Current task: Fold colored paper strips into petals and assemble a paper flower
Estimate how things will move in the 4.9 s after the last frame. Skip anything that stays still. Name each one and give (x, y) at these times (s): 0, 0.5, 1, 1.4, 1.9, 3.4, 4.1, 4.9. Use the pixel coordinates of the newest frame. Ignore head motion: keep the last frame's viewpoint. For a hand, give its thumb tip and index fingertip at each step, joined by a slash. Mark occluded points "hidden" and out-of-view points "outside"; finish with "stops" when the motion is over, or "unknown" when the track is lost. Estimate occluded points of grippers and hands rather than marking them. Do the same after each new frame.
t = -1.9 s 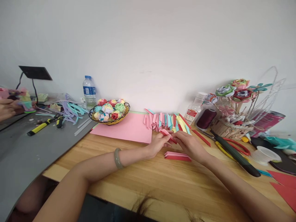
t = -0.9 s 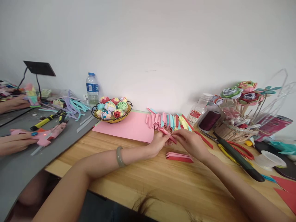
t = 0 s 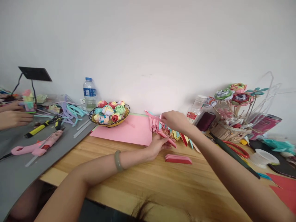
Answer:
pink and red folded paper stack: (167, 138) (173, 140) (173, 141) (171, 141) (174, 148) (172, 138) (173, 145) (173, 146)
left hand: (172, 136)/(172, 140) (176, 140)/(174, 141) (176, 140)/(176, 141) (174, 138)/(175, 141) (176, 141)/(180, 143) (175, 136)/(173, 139) (168, 146)/(171, 149) (168, 147)/(167, 149)
right hand: (163, 120)/(165, 123) (183, 144)/(184, 149) (183, 145)/(182, 149) (179, 146)/(182, 150) (173, 165)/(171, 133) (178, 144)/(171, 139) (182, 151)/(176, 149) (181, 149)/(175, 148)

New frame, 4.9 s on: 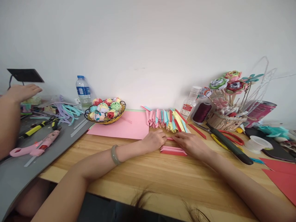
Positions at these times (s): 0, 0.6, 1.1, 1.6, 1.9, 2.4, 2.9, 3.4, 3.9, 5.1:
pink and red folded paper stack: (173, 150) (173, 150) (173, 150) (172, 151) (168, 152) (168, 144) (167, 142) (168, 141) (168, 141) (171, 147)
red folded paper strip: (198, 131) (198, 131) (198, 131) (198, 131) (198, 131) (198, 131) (198, 131) (198, 131) (198, 131) (194, 127)
left hand: (165, 140)/(165, 142) (165, 138)/(168, 140) (166, 140)/(166, 141) (166, 139)/(167, 140) (165, 139)/(166, 141) (166, 139)/(168, 140) (171, 144)/(170, 142) (171, 141)/(172, 138) (165, 141)/(161, 140) (145, 116)/(141, 120)
right hand: (177, 141)/(172, 140) (178, 142)/(174, 142) (178, 141)/(172, 139) (176, 148)/(172, 149) (173, 150)/(173, 155) (174, 146)/(169, 144) (173, 142)/(170, 142) (173, 142)/(168, 141) (179, 145)/(170, 139) (195, 127)/(196, 125)

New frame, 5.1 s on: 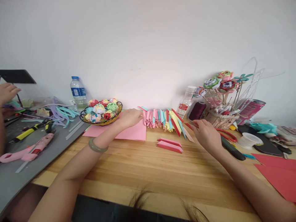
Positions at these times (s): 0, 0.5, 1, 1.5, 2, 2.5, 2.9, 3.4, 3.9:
red folded paper strip: (190, 126) (189, 118) (149, 117) (125, 92) (136, 102) (151, 121) (151, 121) (148, 120) (135, 112)
pink folded paper strip: (124, 121) (124, 121) (124, 121) (126, 123) (154, 105) (152, 120) (152, 120) (148, 120) (136, 112)
left hand: (142, 116)/(138, 120) (165, 125)/(166, 128) (149, 110)/(152, 113) (123, 86)/(128, 87) (137, 98)/(139, 98) (154, 116)/(154, 118) (153, 116)/(153, 118) (152, 116)/(152, 118) (137, 108)/(135, 108)
right hand: (191, 126)/(192, 124) (189, 125)/(190, 128) (164, 126)/(163, 126) (125, 123)/(127, 122) (162, 112)/(163, 113) (156, 125)/(151, 124) (157, 125)/(152, 125) (158, 123)/(153, 122) (143, 115)/(146, 119)

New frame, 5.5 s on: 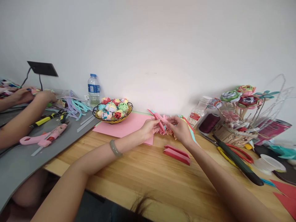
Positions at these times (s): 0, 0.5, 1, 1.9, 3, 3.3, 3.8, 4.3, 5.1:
red folded paper strip: (156, 120) (157, 120) (149, 115) (158, 119) (172, 136) (172, 138) (172, 140) (172, 137) (176, 134)
left hand: (163, 118)/(162, 120) (164, 118)/(162, 121) (152, 111)/(151, 111) (164, 117)/(164, 116) (178, 132)/(178, 135) (180, 135)/(179, 137) (181, 135)/(178, 139) (180, 132)/(178, 137) (174, 130)/(172, 126)
right hand: (165, 121)/(165, 121) (163, 125)/(159, 123) (159, 126)/(157, 127) (168, 121)/(165, 120) (170, 150)/(172, 119) (170, 154)/(170, 121) (168, 156)/(168, 123) (169, 152)/(171, 120) (183, 136)/(178, 138)

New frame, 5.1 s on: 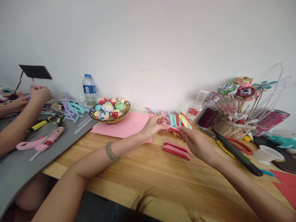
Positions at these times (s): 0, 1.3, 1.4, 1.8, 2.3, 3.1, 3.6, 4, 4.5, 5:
pink and red folded paper stack: (176, 152) (176, 152) (176, 152) (176, 152) (179, 153) (179, 156) (179, 157) (178, 157) stops
red folded paper strip: (174, 130) (179, 163) (178, 164) (178, 163) (175, 162) (175, 162) (174, 162) (174, 160) (176, 159) (172, 164)
left hand: (172, 126)/(170, 122) (172, 163)/(170, 163) (172, 163)/(170, 163) (175, 163)/(172, 162) (173, 152)/(172, 149) (171, 154)/(169, 155) (173, 155)/(172, 158) (170, 154)/(175, 159) (177, 161)/(176, 157) (173, 159)/(175, 158)
right hand: (181, 132)/(176, 134) (194, 172)/(185, 169) (193, 171)/(185, 168) (187, 171)/(182, 167) (186, 170)/(181, 167) (187, 171)/(182, 166) (187, 171)/(182, 167) (186, 167)/(181, 165) (185, 165)/(180, 162) (185, 168)/(179, 163)

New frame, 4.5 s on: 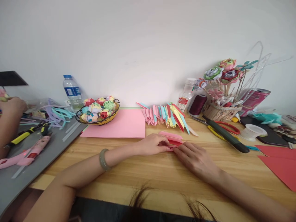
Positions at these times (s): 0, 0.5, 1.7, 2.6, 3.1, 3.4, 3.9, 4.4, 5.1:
pink and red folded paper stack: (172, 146) (170, 147) (168, 148) (169, 145) (169, 147) (168, 151) stops
left hand: (171, 151)/(170, 148) (167, 150)/(170, 148) (170, 153)/(174, 149) (164, 148)/(166, 146) (168, 148)/(167, 149) (166, 142)/(167, 134) (164, 136)/(166, 138) (168, 139)/(168, 140) (167, 134)/(167, 135)
right hand: (179, 154)/(175, 152) (179, 157)/(174, 153) (178, 152)/(173, 152) (177, 151)/(170, 147) (176, 152)/(172, 151) (181, 157)/(174, 154) stops

